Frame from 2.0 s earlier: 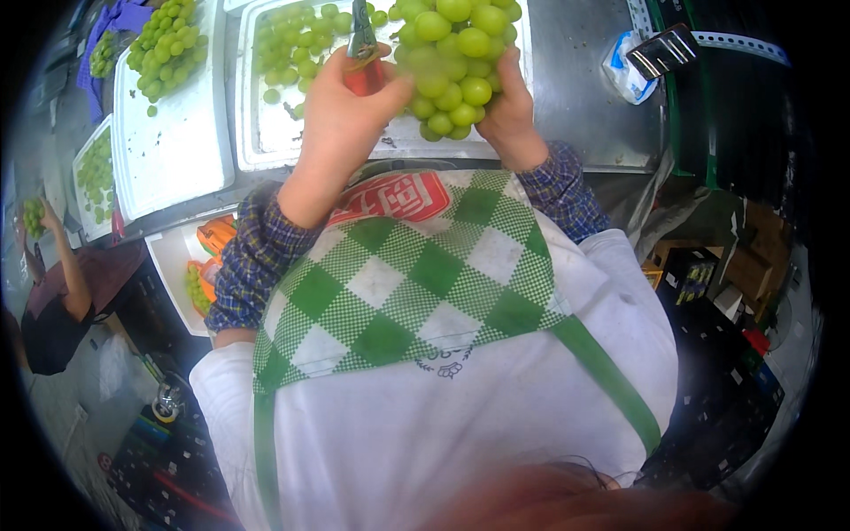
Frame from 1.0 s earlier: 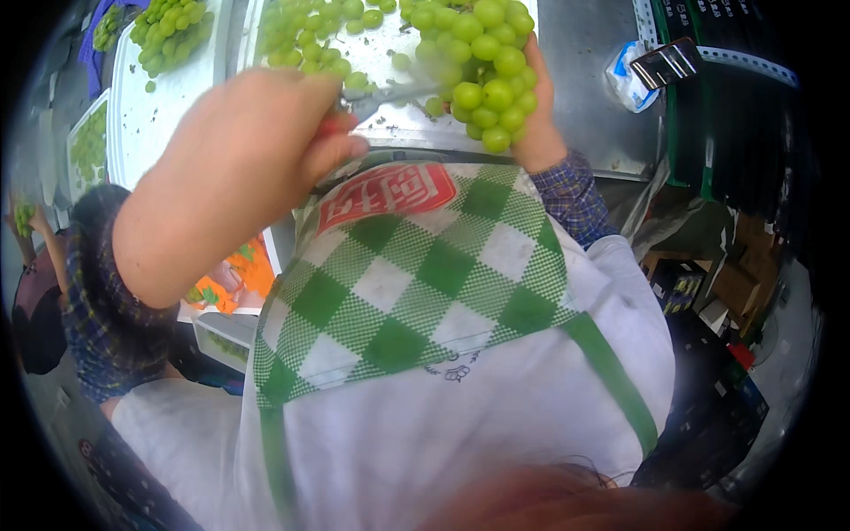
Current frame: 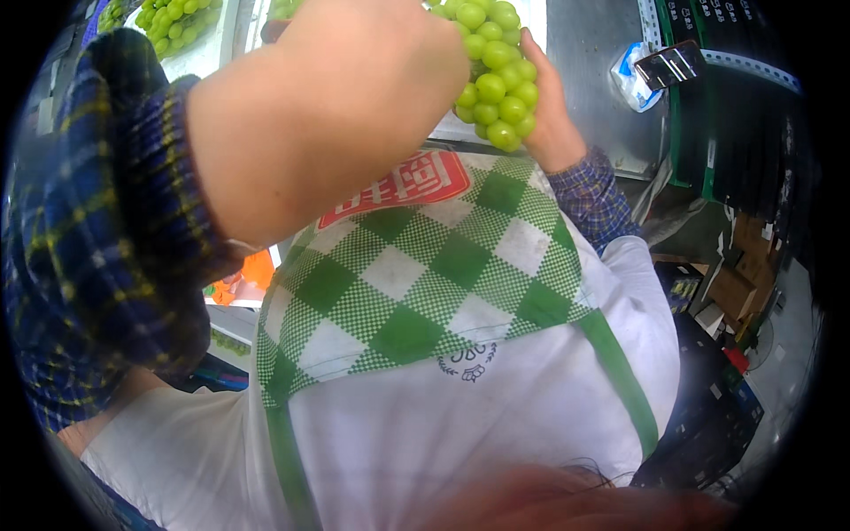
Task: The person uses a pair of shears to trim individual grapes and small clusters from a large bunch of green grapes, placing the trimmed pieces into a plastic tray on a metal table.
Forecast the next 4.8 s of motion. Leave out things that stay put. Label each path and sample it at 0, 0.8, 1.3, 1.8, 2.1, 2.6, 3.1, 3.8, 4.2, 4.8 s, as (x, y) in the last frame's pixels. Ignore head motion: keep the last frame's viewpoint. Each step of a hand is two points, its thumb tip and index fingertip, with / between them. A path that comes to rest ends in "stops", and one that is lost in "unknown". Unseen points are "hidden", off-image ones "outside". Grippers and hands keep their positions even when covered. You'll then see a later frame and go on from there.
large bunch of green grapes: (489, 66) (503, 63) (559, 52) (544, 41) (528, 46) (531, 52) (522, 54) (529, 55) (525, 55) (516, 56)
red-handled shears: (421, 80) (397, 77) (469, 106) (489, 43) (490, 41) (493, 38) (489, 45) (496, 44) (502, 43) (489, 53)
left hand: (420, 90)/(410, 78) (392, 99)/(372, 114) (476, 150)/(482, 91) (472, 63)/(473, 28) (489, 75)/(458, 61) (429, 71)/(471, 23) (402, 140)/(431, 101) (389, 171)/(414, 137) (436, 64)/(492, 17) (433, 82)/(448, 48)
right hand: (529, 33)/(468, 28) (556, 46)/(500, 28) (597, 53)/(543, 14) (594, 46)/(524, 12) (586, 46)/(519, 15) (580, 46)/(518, 18) (573, 43)/(516, 16) (557, 41)/(501, 17) (568, 46)/(513, 23) (562, 41)/(505, 14)

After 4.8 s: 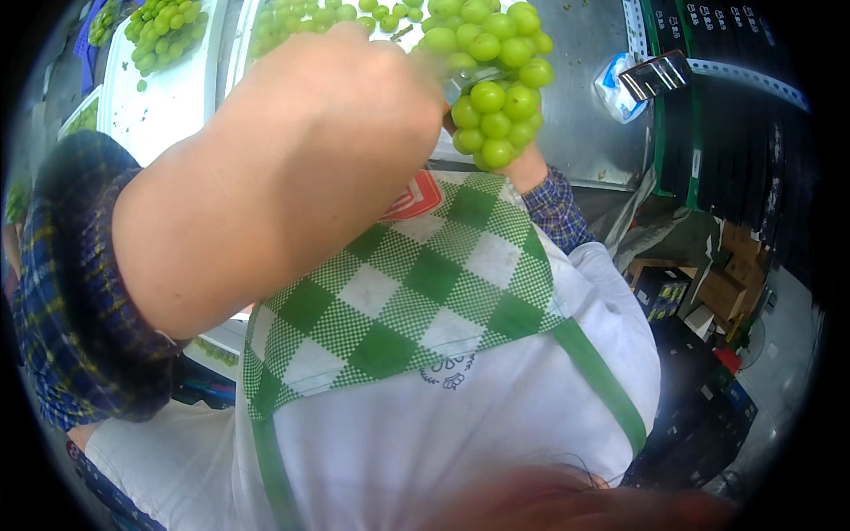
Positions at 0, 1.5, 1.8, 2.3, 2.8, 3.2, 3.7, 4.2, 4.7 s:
large bunch of green grapes: (491, 77) (472, 73) (445, 72) (457, 71) (473, 75) (489, 70) (505, 70) (469, 69) (457, 59)
red-handled shears: (454, 85) (391, 99) (361, 99) (323, 134) (352, 132) (372, 133) (371, 104) (375, 101) (469, 72)
left hand: (398, 117)/(412, 82) (355, 121)/(385, 75) (319, 130)/(344, 80) (304, 161)/(312, 120) (331, 166)/(348, 111) (344, 173)/(360, 121) (340, 150)/(358, 92) (373, 164)/(373, 79) (441, 113)/(447, 53)
right hand: (540, 59)/(479, 34) (526, 53)/(456, 36) (498, 47)/(439, 34) (513, 46)/(458, 29) (515, 56)/(442, 39) (538, 53)/(479, 25) (550, 66)/(501, 38) (527, 49)/(474, 27) (504, 45)/(451, 35)

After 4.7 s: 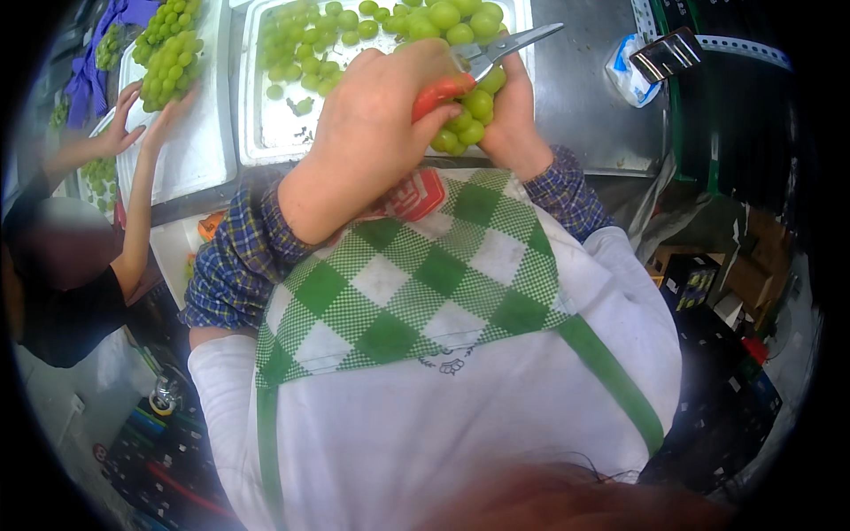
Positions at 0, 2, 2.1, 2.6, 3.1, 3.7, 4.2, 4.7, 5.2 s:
large bunch of green grapes: (458, 53) (452, 88) (457, 87) (477, 80) (493, 76) (495, 76) (478, 77) (478, 79) (466, 68)
red-handled shears: (465, 66) (405, 155) (404, 156) (382, 163) (386, 150) (314, 203) (336, 170) (359, 138) (382, 108)
left hand: (441, 108)/(440, 49) (402, 161)/(340, 198) (406, 154)/(334, 198) (408, 122)/(334, 176) (413, 115)/(340, 163) (430, 132)/(356, 152) (387, 128)/(331, 140) (388, 125)/(360, 117) (360, 129)/(327, 124)
right hand: (503, 34)/(450, 30) (506, 43)/(449, 39) (510, 41)/(453, 37) (523, 39)/(470, 33) (524, 42)/(475, 35) (531, 46)/(482, 36) (525, 38)/(479, 25) (514, 37)/(462, 35) (512, 31)/(462, 27)

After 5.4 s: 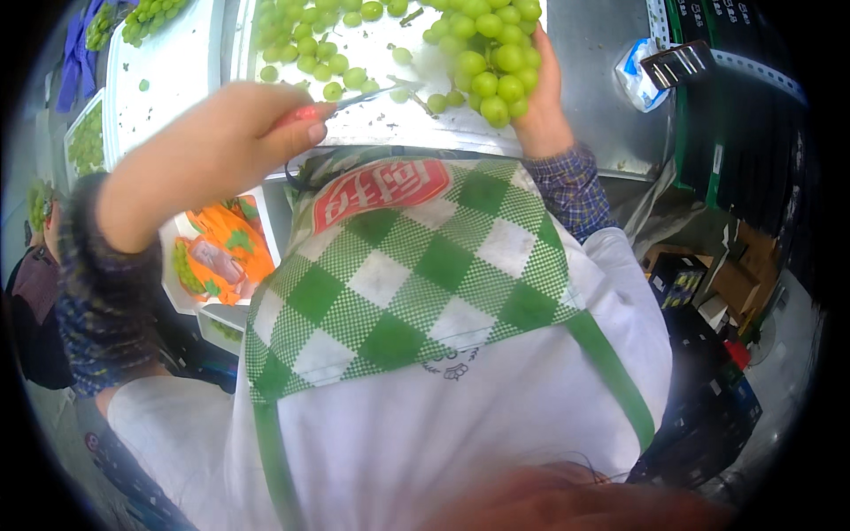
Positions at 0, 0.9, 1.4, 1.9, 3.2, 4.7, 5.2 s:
large bunch of green grapes: (485, 45) (497, 34) (494, 29) (491, 28) (498, 51) (476, 68) (471, 64)
red-handled shears: (329, 108) (333, 95) (333, 95) (333, 95) (325, 152) (438, 110) (427, 106)
left hand: (312, 132)/(298, 122) (469, 90)/(444, 94) (456, 51)/(464, 64) (466, 65)/(477, 60) (298, 172)/(305, 151) (412, 119)/(358, 118) (407, 115)/(362, 108)
right hand: (540, 25)/(494, 9) (554, 22)/outside (552, 22)/outside (556, 18)/outside (554, 25)/(506, 7) (527, 35)/(476, 24) (518, 29)/(471, 20)

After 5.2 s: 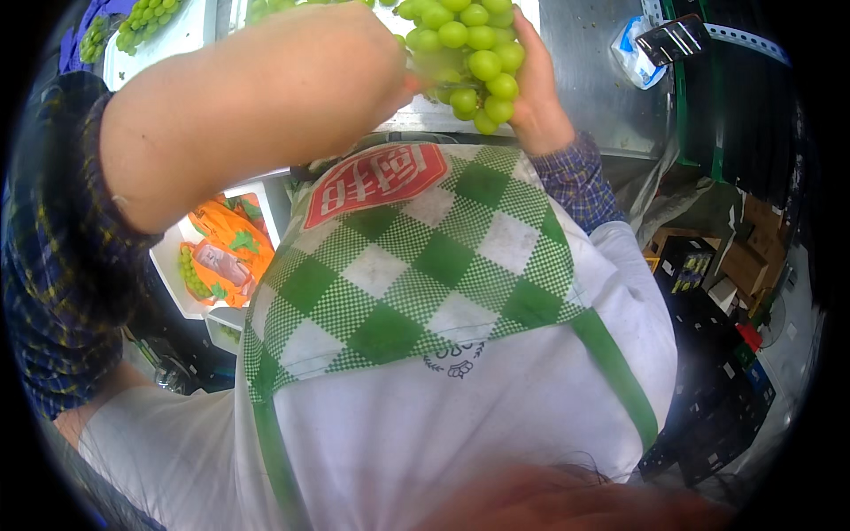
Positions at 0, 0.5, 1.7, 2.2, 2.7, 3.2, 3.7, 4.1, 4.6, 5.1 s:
large bunch of green grapes: (465, 48) (466, 49) hidden (458, 58) (445, 58) (444, 32) (476, 10) (487, 4) (501, 5) (516, 4)
red-handled shears: (422, 85) (452, 95) (465, 94) (441, 101) (418, 109) (397, 116) (376, 81) (389, 80) (409, 77) (407, 87)
left hand: (402, 92)/(356, 88) (378, 98)/(353, 89) (373, 104)/(357, 95) (382, 103)/(372, 95) (383, 99)/(383, 96) (352, 125)/(350, 112) (360, 109)/(348, 89) (371, 113)/(359, 77) (391, 104)/(373, 85) (377, 120)/(368, 91)
right hand: (509, 10)/(462, 4) (492, 6)/(450, 1) unknown

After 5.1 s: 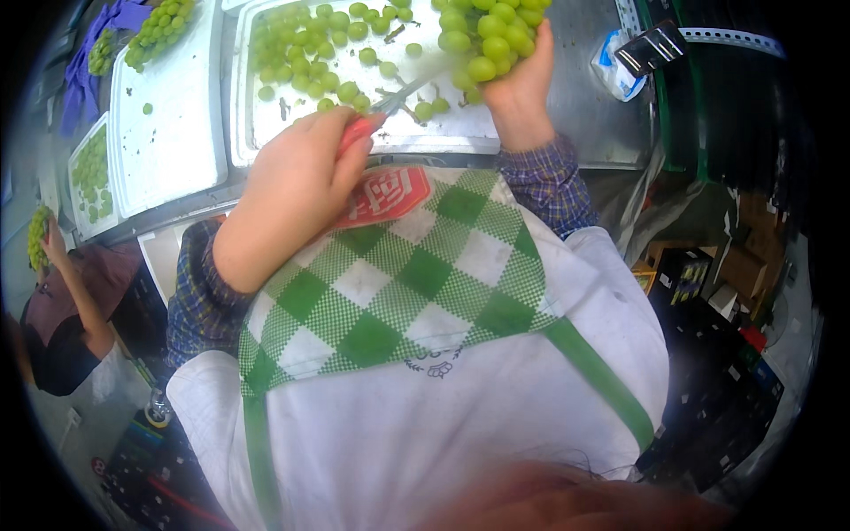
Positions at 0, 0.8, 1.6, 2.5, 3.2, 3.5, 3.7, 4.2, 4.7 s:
large bunch of green grapes: (491, 27) (509, 33) (505, 49) (485, 61) (435, 40) (334, 49) (312, 65) (296, 82) (269, 97)
red-handled shears: (380, 113) (307, 166) (344, 91) (370, 120) (329, 154) stops
left hand: (356, 146)/(348, 118) (295, 187)/(288, 171) (330, 122)/(322, 95) (357, 146)/(344, 111) (362, 84)/(322, 35) (258, 39)/(316, 14) (243, 59)/(300, 25) (251, 79)/(309, 42) (250, 92)/(302, 63)
right hand: (543, 19)/outside (553, 23)/(501, 4) (556, 41)/(494, 21) (524, 48)/(484, 33) (489, 16)/(441, 3) (376, 54)/outside (372, 54)/outside (397, 38)/(362, 8) (391, 44)/(357, 34)

